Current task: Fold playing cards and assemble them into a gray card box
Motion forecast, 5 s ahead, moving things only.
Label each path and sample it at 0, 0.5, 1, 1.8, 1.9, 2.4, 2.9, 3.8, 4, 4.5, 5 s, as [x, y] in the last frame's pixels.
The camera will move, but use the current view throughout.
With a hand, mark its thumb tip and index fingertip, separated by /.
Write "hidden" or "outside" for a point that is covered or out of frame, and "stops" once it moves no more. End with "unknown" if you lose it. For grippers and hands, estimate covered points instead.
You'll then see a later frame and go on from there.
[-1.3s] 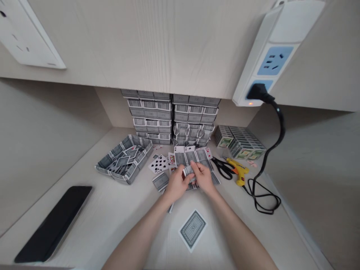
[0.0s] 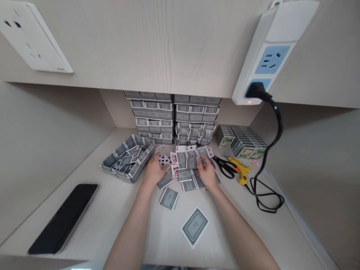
eight of spades playing card: [164, 160] [164, 158] [164, 160] [164, 161] [164, 159] [160, 153] [178, 163] [184, 164] [185, 165] [188, 166] [189, 167]
black-suit playing card: hidden hidden hidden hidden hidden hidden [187, 158] [190, 167] [193, 167] [196, 164] [180, 166]
left hand: [167, 165]/[161, 153] [166, 163]/[163, 154] [167, 165]/[162, 155] [167, 166]/[162, 156] [167, 165]/[162, 155] [163, 156]/[156, 151] [181, 167]/[177, 155] [188, 166]/[180, 155] [189, 167]/[180, 155] [183, 163]/[182, 162] [184, 164]/[183, 162]

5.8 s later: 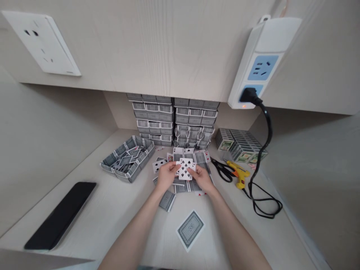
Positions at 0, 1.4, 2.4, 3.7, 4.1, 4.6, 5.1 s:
black-suit playing card: [178, 168] [193, 169] [191, 171] [190, 169] [190, 168] hidden hidden
left hand: [181, 166]/[181, 164] [184, 169]/[182, 167] [180, 165]/[177, 177] [178, 164]/[179, 165] [179, 165]/[179, 168] [184, 170]/[183, 171] [187, 174]/[188, 175]
right hand: [189, 170]/[187, 171] [187, 171]/[186, 173] [185, 175]/[187, 178] [189, 170]/[187, 169] [189, 170]/[187, 169] [192, 167]/[190, 166] [193, 168]/[193, 163]

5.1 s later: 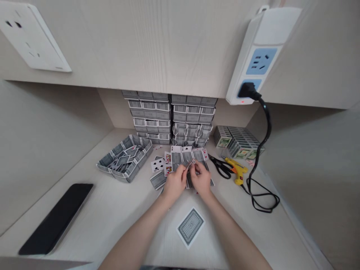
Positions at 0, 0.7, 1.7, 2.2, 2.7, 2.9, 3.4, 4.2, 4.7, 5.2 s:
eight of spades playing card: [189, 167] [188, 166] [186, 164] [189, 167] [185, 169] [185, 170] [185, 172] [185, 173] [185, 176] [186, 177]
left hand: [186, 172]/[187, 174] [183, 170]/[183, 172] [184, 168]/[182, 170] [188, 167]/[182, 169] [183, 167]/[180, 165] [182, 167]/[180, 162] [180, 166]/[180, 164] [179, 167]/[180, 166] [179, 168]/[181, 169] [182, 168]/[183, 167]
right hand: [192, 166]/[191, 161] [192, 166]/[190, 163] [190, 167]/[188, 167] [195, 160]/[186, 163] [191, 165]/[189, 173] [191, 165]/[187, 169] [190, 166]/[187, 164] [190, 167]/[187, 166] [190, 169]/[189, 170] unknown

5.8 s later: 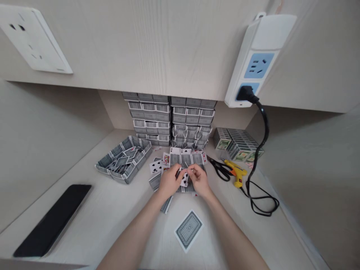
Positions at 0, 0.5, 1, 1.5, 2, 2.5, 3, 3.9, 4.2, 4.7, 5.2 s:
eight of spades playing card: [183, 178] [182, 181] [181, 167] [184, 172] [182, 165] [182, 169] [182, 173] [183, 176] [183, 176] [182, 179] [184, 176]
right hand: [188, 170]/[188, 173] [186, 172]/[187, 174] [190, 167]/[191, 170] [191, 167]/[189, 164] [190, 167]/[191, 167] [186, 169]/[186, 166] [187, 169]/[187, 170] [186, 171]/[188, 171] [191, 166]/[183, 169] [185, 170]/[181, 175] [188, 169]/[182, 170]

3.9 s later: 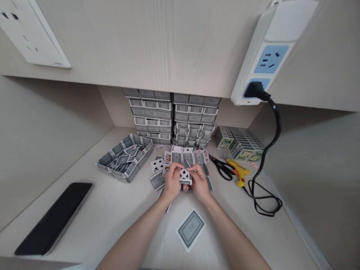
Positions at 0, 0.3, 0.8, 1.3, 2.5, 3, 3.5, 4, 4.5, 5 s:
eight of spades playing card: [185, 175] [185, 176] [184, 178] [186, 175] [185, 175] [186, 172] [187, 168] [184, 170] [184, 173] [193, 162]
left hand: [181, 169]/[183, 169] [179, 169]/[182, 170] [178, 169]/[183, 172] [185, 167]/[188, 165] [185, 167]/[186, 170] [185, 167]/[185, 165] [183, 167]/[182, 163] [179, 166]/[183, 160] [180, 167]/[186, 164] [174, 163]/[175, 161]
right hand: [189, 171]/[190, 170] [193, 165]/[185, 168] [188, 169]/[183, 174] [190, 168]/[184, 170] [187, 172]/[182, 171] [190, 168]/[187, 168] [187, 170]/[189, 173] [185, 172]/[187, 176] [188, 174]/[185, 166] [195, 165]/[194, 163]

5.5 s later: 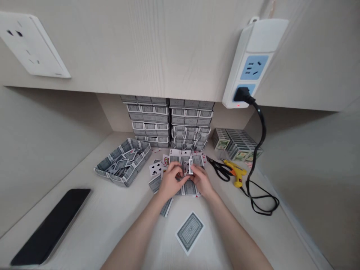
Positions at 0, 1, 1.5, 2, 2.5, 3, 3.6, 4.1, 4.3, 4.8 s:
black-suit playing card: [183, 173] [183, 173] [185, 174] [190, 173] [191, 174] [192, 172] [185, 168] stops
left hand: [187, 176]/[183, 177] [184, 179]/[184, 180] [185, 179]/[185, 181] [188, 180]/[187, 182] [192, 183]/[189, 185] [187, 171]/[190, 172] [182, 177]/[182, 162] stops
right hand: [193, 167]/[191, 166] [187, 172]/[186, 166] [188, 172]/[187, 168] [188, 172]/[187, 168] [189, 172]/[189, 171] [186, 177]/[190, 162] [190, 168]/[190, 165] stops

